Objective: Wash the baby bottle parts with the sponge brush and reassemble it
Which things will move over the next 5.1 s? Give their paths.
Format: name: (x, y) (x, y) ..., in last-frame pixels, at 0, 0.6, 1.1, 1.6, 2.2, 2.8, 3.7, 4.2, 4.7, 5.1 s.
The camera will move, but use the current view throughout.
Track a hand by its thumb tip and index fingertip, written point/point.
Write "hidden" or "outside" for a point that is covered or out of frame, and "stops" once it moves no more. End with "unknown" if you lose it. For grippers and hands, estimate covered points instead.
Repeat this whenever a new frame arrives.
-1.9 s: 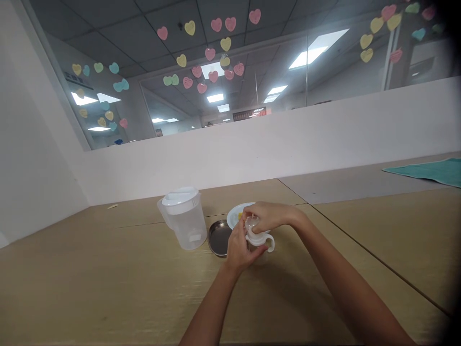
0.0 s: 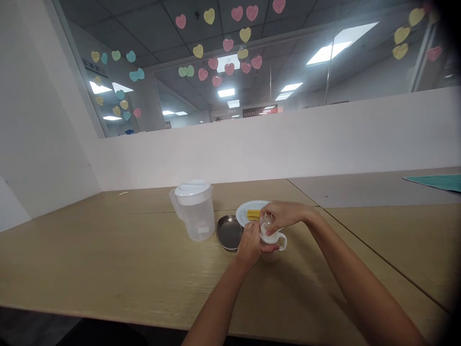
clear dome bottle cap: (268, 223) (272, 201) hidden hidden hidden hidden hidden hidden hidden hidden
white screw collar ring: (269, 235) (268, 231) (267, 230) (268, 233) (268, 232) (266, 215) (260, 202) (276, 197) (274, 198) (273, 200)
silicone bottle nipple: hidden (268, 221) (266, 221) (266, 222) (266, 223) (267, 207) (264, 196) (280, 191) (278, 193) (276, 194)
left hand: (280, 248)/(266, 222) (280, 246)/(266, 222) (277, 244)/(264, 220) (278, 245)/(259, 216) (278, 246)/(260, 214) (277, 244)/(261, 216) (252, 222)/(259, 221) (254, 223)/(258, 227) (255, 223)/(261, 225) (256, 225)/(257, 219)
right hand: (270, 235)/(263, 224) (273, 209)/(269, 198) (266, 224)/(271, 225) (260, 231)/(268, 228) (270, 229)/(264, 224) (272, 204)/(264, 203) (266, 191)/(266, 195) (282, 187)/(280, 190) (280, 187)/(278, 191) (277, 188)/(277, 191)

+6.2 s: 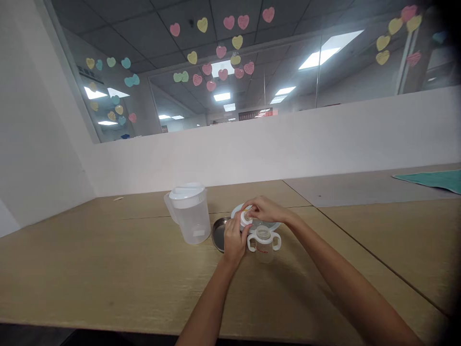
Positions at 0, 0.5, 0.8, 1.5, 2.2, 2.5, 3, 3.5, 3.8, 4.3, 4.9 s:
translucent lidded pitcher: (190, 213) (190, 213) (190, 213) (190, 213) (191, 209) (200, 207) (215, 203) (219, 204) (226, 203) (226, 203) (189, 209)
left hand: (249, 225)/(243, 211) (245, 222)/(240, 210) (243, 223)/(239, 218) (220, 215)/(208, 208) (206, 215)/(177, 217) (211, 216)/(185, 211) (220, 218)/(204, 205) (224, 219)/(208, 205) (223, 221)/(203, 207) (225, 221)/(204, 206) (207, 215)/(177, 219)
right hand: (250, 214)/(242, 213) (258, 212)/(249, 210) (267, 221)/(270, 220) (264, 241)/(253, 222) (259, 237)/(254, 225) (260, 239)/(255, 224) stops

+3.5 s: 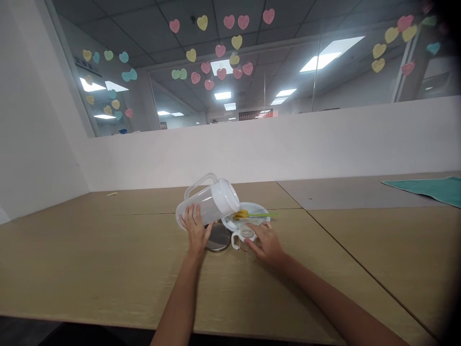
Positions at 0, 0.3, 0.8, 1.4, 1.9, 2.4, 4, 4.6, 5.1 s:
translucent lidded pitcher: (209, 205) (216, 203) (216, 203) (179, 208) (180, 209) stops
yellow sponge brush with green handle: (250, 215) (250, 215) (250, 215) (250, 215) (250, 215) (250, 215) (256, 215) (263, 200) (253, 199)
left hand: (213, 220)/(198, 205) (212, 221)/(192, 207) (214, 221)/(193, 206) (196, 215)/(167, 218) (196, 215)/(166, 217) (236, 215)/(238, 214) (245, 223)/(238, 227) (233, 209)/(232, 209) (228, 209)/(226, 209)
right hand: (246, 240)/(246, 227) (247, 239)/(246, 227) (247, 240)/(246, 227) (246, 241)/(246, 227) (261, 221)/(258, 213) (266, 219)/(261, 219) (269, 222)/(261, 218) (270, 215)/(265, 210) (267, 213)/(264, 215)

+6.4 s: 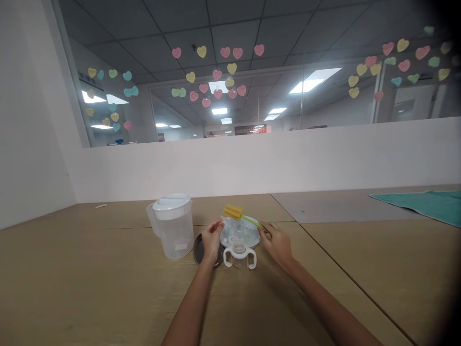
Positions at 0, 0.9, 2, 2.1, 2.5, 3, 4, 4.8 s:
clear dome bottle cap: (243, 232) (243, 232) (243, 232) (243, 232) (243, 232) hidden hidden (218, 227)
bottle straw with weighted ball: (223, 221) (214, 217) (206, 221) (207, 226) (204, 236) (201, 249) stops
yellow sponge brush with green handle: (243, 216) (242, 223) (251, 218) (253, 220) (254, 222) (246, 229) (249, 228) (243, 230)
left hand: (224, 224)/(221, 221) (217, 220)/(217, 219) (207, 223)/(205, 223) (207, 228)/(206, 228) (209, 232)/(211, 233) (231, 234)/(232, 228) (233, 236)/(238, 241) (226, 224)/(217, 220)
right hand: (261, 228)/(257, 223) (259, 232)/(255, 229) (267, 229)/(263, 225) (268, 229)/(264, 225) (267, 230)/(264, 226) (261, 234)/(258, 232) (262, 234)/(259, 234) (257, 237)/(253, 234)

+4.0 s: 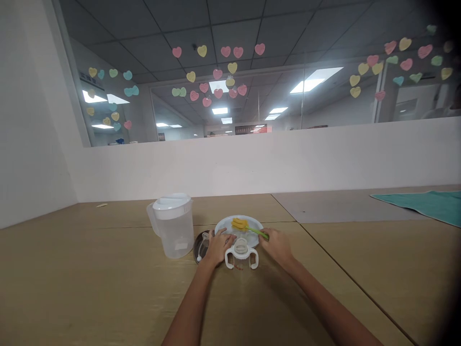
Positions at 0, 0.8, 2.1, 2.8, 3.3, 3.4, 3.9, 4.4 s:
clear dome bottle cap: hidden (218, 227) (224, 229) (208, 230) (209, 235) stops
yellow sponge brush with green handle: (249, 228) (244, 230) (240, 232) (246, 218) (248, 220) (248, 220) (253, 218) (255, 216)
left hand: (233, 236)/(238, 241) (226, 224)/(217, 220) (221, 222)/(224, 219) (211, 232)/(205, 219) (212, 239)/(206, 228) (211, 241)/(207, 230) (234, 227)/(238, 226) (238, 233)/(239, 234)
right hand: (262, 234)/(260, 234) (257, 237)/(253, 234) (257, 239)/(252, 237) (261, 231)/(257, 225) (262, 230)/(258, 226) (262, 231)/(258, 226) (267, 223)/(263, 224) (269, 221)/(265, 223)

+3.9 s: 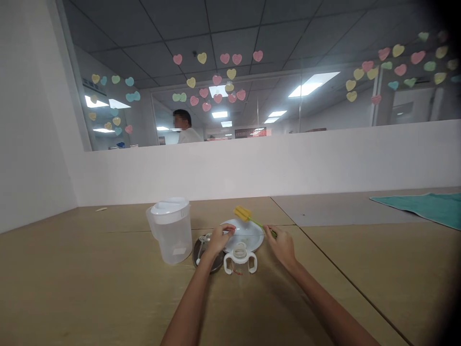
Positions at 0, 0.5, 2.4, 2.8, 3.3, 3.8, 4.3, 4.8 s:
white screw collar ring: hidden hidden hidden hidden hidden (226, 229) (211, 237) (212, 242)
yellow sponge brush with green handle: (253, 221) (255, 219) (255, 222) (252, 232) (252, 232) (252, 227) stops
right hand: (267, 226)/(263, 227) (269, 224)/(265, 226) (268, 226)/(267, 229) (269, 224)/(270, 234) (270, 225)/(271, 235) (272, 224)/(273, 236) stops

